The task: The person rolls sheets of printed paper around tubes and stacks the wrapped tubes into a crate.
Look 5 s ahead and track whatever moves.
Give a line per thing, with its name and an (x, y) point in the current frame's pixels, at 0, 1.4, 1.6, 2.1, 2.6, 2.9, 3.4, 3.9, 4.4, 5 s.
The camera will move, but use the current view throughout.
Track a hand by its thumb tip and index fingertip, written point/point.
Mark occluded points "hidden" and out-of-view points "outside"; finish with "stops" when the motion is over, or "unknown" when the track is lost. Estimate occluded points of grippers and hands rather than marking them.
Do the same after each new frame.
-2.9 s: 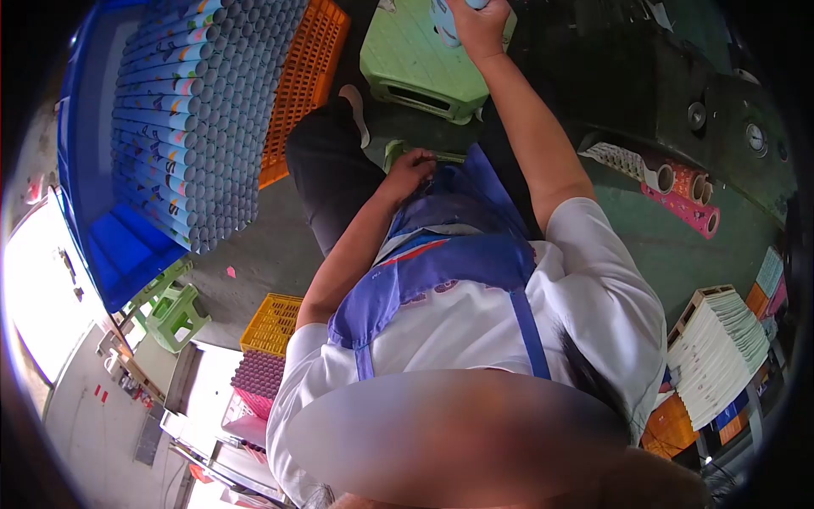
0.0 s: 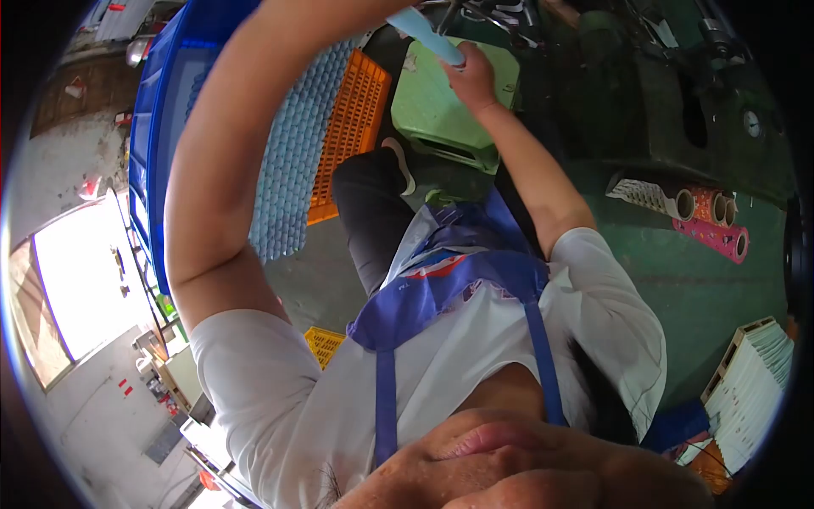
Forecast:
tube wrapped in light blue printed paper: (417, 28) (356, 124) (310, 65) (291, 67) (292, 37) (278, 50) hidden hidden hidden hidden
tube wrapped in light blue printed paper: hidden hidden hidden hidden hidden hidden hidden hidden outside (713, 94)
left hand: (445, 0)/outside (318, 134)/(324, 112) (291, 64)/(284, 46) (253, 62)/(266, 51) (329, 99)/(338, 92) (375, 137)/(384, 130) unknown
right hand: (445, 62)/(456, 55) (395, 137)/(384, 104) (351, 84)/(335, 51) (296, 70)/(292, 66) (270, 48)/(267, 42) (256, 58)/(263, 50) unknown

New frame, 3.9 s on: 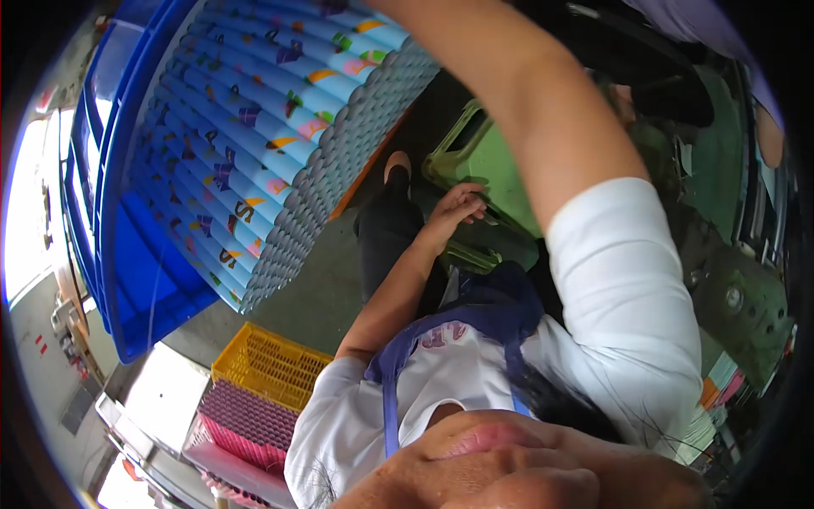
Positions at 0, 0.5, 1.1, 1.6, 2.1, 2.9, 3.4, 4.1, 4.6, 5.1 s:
tube wrapped in light blue printed paper: hidden (762, 292) (720, 273) (705, 335) (626, 219) (665, 196) (716, 293) (690, 283) (598, 314) (578, 328)
left hand: (477, 201)/(481, 189) (482, 206)/(485, 194) (481, 210)/(482, 203) (492, 217)/(490, 209) (489, 236)/(488, 224) (715, 255)/(728, 232) (743, 310)/(746, 274) (707, 242)/(725, 220) (517, 249)/(548, 236) (484, 263)/(507, 230)
right hand: outside (649, 185)/(653, 173) (726, 270)/(724, 261) (682, 333)/(687, 319) (591, 160)/(599, 152) (585, 177)/(593, 172) (583, 174)/(590, 175) (593, 177)/(607, 176) (564, 251)/(578, 239) (556, 261)/(573, 250)

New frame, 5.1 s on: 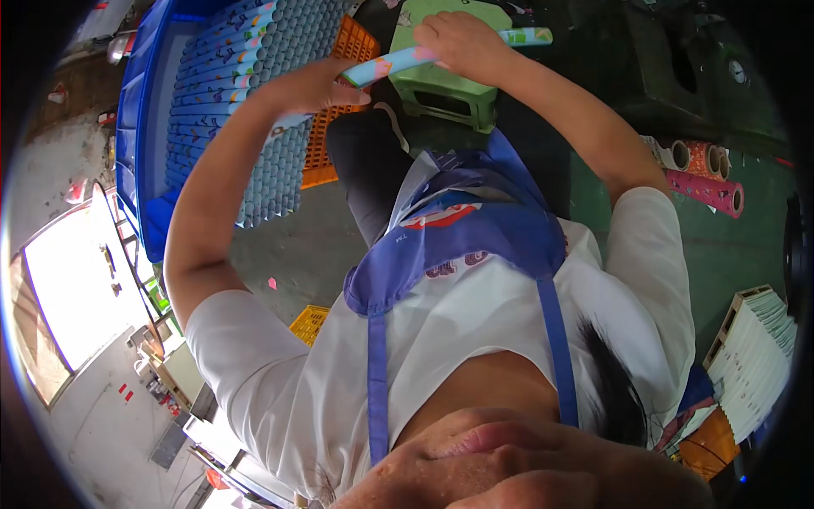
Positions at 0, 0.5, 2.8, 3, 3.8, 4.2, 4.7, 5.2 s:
tube wrapped in light blue printed paper: (397, 61) (370, 35) hidden hidden hidden hidden hidden hidden
left hand: (352, 88)/(353, 58) (347, 55)/(349, 27) unknown
right hand: (424, 63)/(423, 43) (405, 47)/(396, 29) unknown

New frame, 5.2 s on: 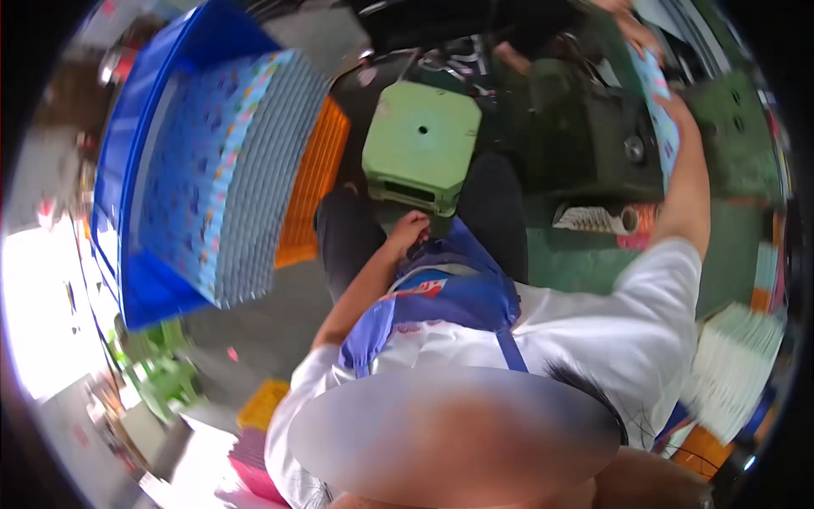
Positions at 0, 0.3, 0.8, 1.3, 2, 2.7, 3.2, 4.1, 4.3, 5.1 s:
tube wrapped in light blue printed paper: (658, 102) (666, 146) (559, 84) (436, 107) (436, 89) (437, 69) (420, 61) (391, 72) (403, 115) (364, 160)
left hand: (426, 217)/(427, 217) (432, 218)/(433, 218) (430, 222)/(431, 222) (420, 228)/(421, 227) (378, 179)/(378, 170) (553, 40)/(534, 23) (525, 30)/(508, 19) (414, 36)/(414, 17) (379, 118)/(382, 102) (319, 182)/(317, 156)
right hand: (649, 92)/(654, 87) (663, 143)/(667, 144) (542, 107)/(554, 92) (419, 100)/(427, 98) (420, 96)/(426, 90) (412, 102)/(427, 100) (404, 103)/(417, 98) (417, 101)/(429, 88) (426, 121)/(429, 106) (406, 151)/(404, 133)

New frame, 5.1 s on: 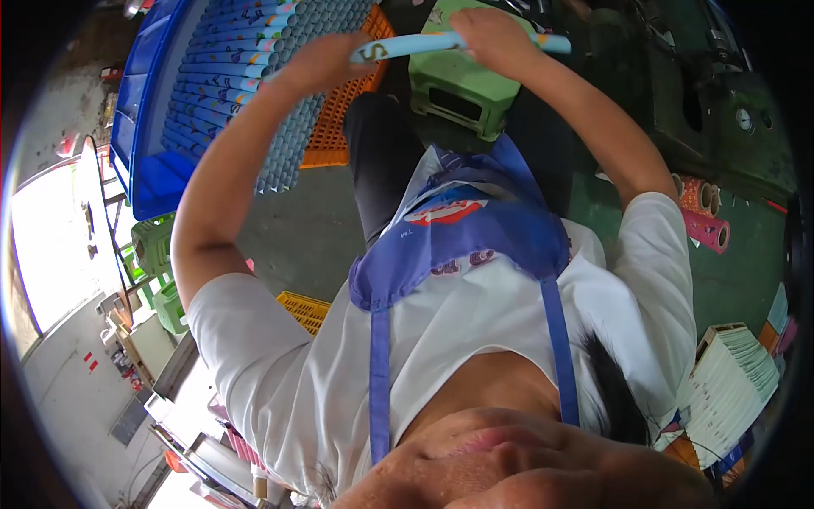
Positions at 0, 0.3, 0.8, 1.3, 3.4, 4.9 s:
tube wrapped in light blue printed paper: (413, 45) (410, 50) outside outside hidden hidden
left hand: (361, 62)/(362, 36) (361, 81)/(353, 61) outside outside outside (462, 129)/(460, 130)
right hand: (459, 43)/(458, 24) (459, 50)/(459, 30) outside outside outside (487, 169)/(486, 165)

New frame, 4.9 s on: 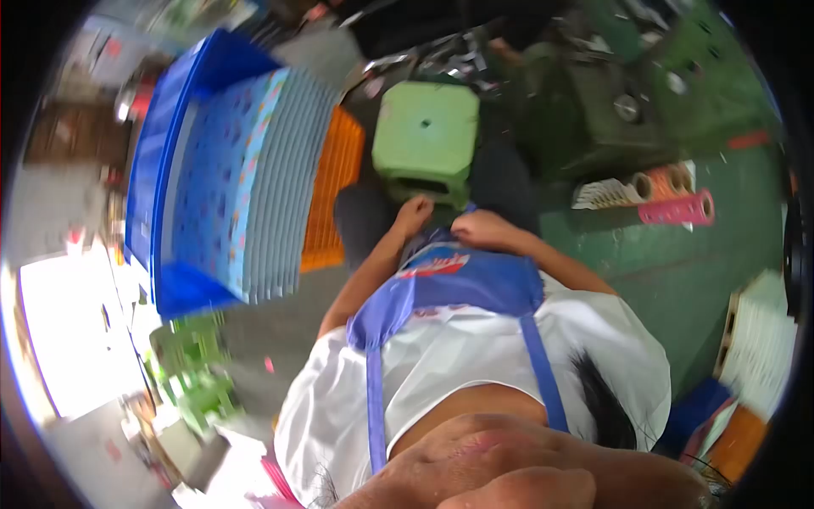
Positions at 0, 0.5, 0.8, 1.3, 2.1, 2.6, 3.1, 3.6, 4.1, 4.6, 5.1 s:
left hand: (431, 207)/(430, 209) (285, 126)/(284, 121) (277, 84)/(273, 79) (285, 82)/(278, 79) (284, 81)/(279, 80) (284, 103)/(283, 98) (348, 191)/(347, 182) (311, 265)/(305, 259) (359, 244)/(357, 238) (308, 207)/(301, 198) (289, 259)/(272, 251)
right hand: (456, 238)/(456, 234) (336, 142)/(333, 137) (303, 96)/(303, 91) (302, 86)/(301, 85) (298, 78)/(296, 76) (301, 86)/(299, 83) (310, 98)/(307, 89) (306, 208)/(303, 203) (425, 176)/(425, 173) (438, 239)/(437, 235) (448, 235)/(448, 232)

